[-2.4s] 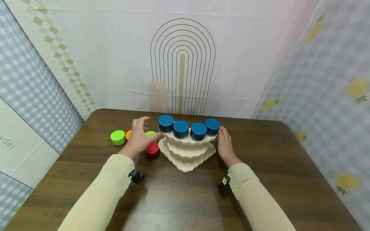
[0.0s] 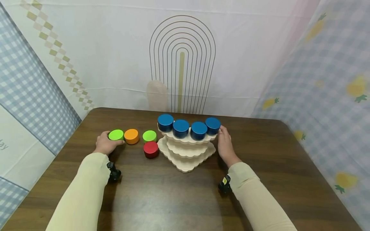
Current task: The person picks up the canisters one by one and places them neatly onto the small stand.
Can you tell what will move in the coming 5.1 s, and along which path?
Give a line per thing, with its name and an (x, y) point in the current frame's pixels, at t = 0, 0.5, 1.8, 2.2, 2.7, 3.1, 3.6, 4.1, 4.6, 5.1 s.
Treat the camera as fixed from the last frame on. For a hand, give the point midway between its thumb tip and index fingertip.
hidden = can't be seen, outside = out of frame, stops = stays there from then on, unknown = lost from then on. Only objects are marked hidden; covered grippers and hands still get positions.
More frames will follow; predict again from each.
lime green round canister: (116, 136) (115, 137) (127, 131) (139, 135) (151, 141) (159, 143) (166, 143) (170, 142) (172, 141) (173, 143)
left hand: (118, 137) (117, 138) (129, 133) (141, 137) (153, 143) (161, 144) (167, 144) (173, 142) (176, 142) (168, 143)

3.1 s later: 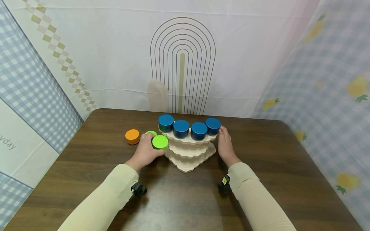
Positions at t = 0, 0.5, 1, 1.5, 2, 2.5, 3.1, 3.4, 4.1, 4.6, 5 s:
lime green round canister: (160, 143) (167, 143) (171, 143) (173, 142) stops
left hand: (162, 144) (168, 145) (173, 142) (177, 142) (169, 143) (144, 136) (129, 133) (130, 132) (133, 135) stops

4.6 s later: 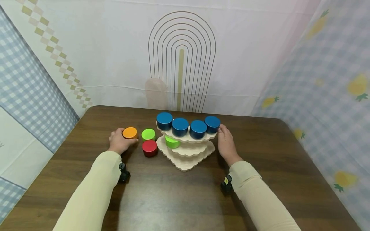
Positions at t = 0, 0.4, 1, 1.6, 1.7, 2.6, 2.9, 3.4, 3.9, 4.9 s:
orange round canister: (129, 133) (129, 133) (126, 131) (138, 130) (141, 131) (165, 147) (172, 151) (182, 153) (187, 152) (192, 149)
left hand: (132, 135) (131, 135) (128, 132) (140, 131) (143, 132) (168, 148) (175, 152) (184, 155) (190, 153) (191, 150)

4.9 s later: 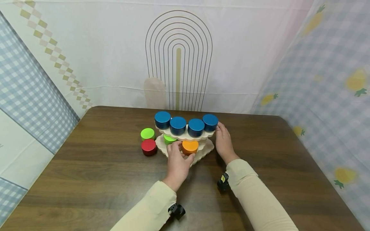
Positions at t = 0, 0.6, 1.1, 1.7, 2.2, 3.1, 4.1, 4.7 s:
left hand: (190, 148) (192, 148) (193, 147) (178, 147) (156, 142) (149, 144) (151, 147) (150, 147)

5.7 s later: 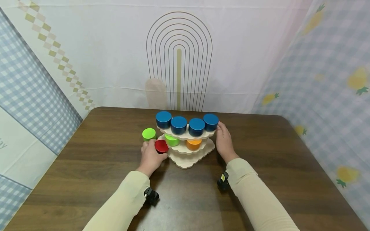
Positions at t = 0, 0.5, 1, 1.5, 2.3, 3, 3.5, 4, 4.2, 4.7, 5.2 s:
left hand: (163, 148) (167, 147) (168, 145) (169, 144) (163, 146) (147, 135) (148, 134) stops

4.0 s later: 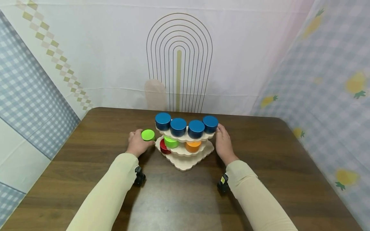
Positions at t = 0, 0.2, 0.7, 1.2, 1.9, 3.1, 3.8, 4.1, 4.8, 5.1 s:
lime green round canister: (148, 136) (148, 136) (148, 136) (146, 135) (151, 141) (174, 163) (181, 164) (184, 163) (183, 161) (183, 160)
left hand: (149, 136) (149, 136) (150, 136) (148, 135) (154, 141) (176, 164) (183, 165) (185, 163) (186, 161) (185, 160)

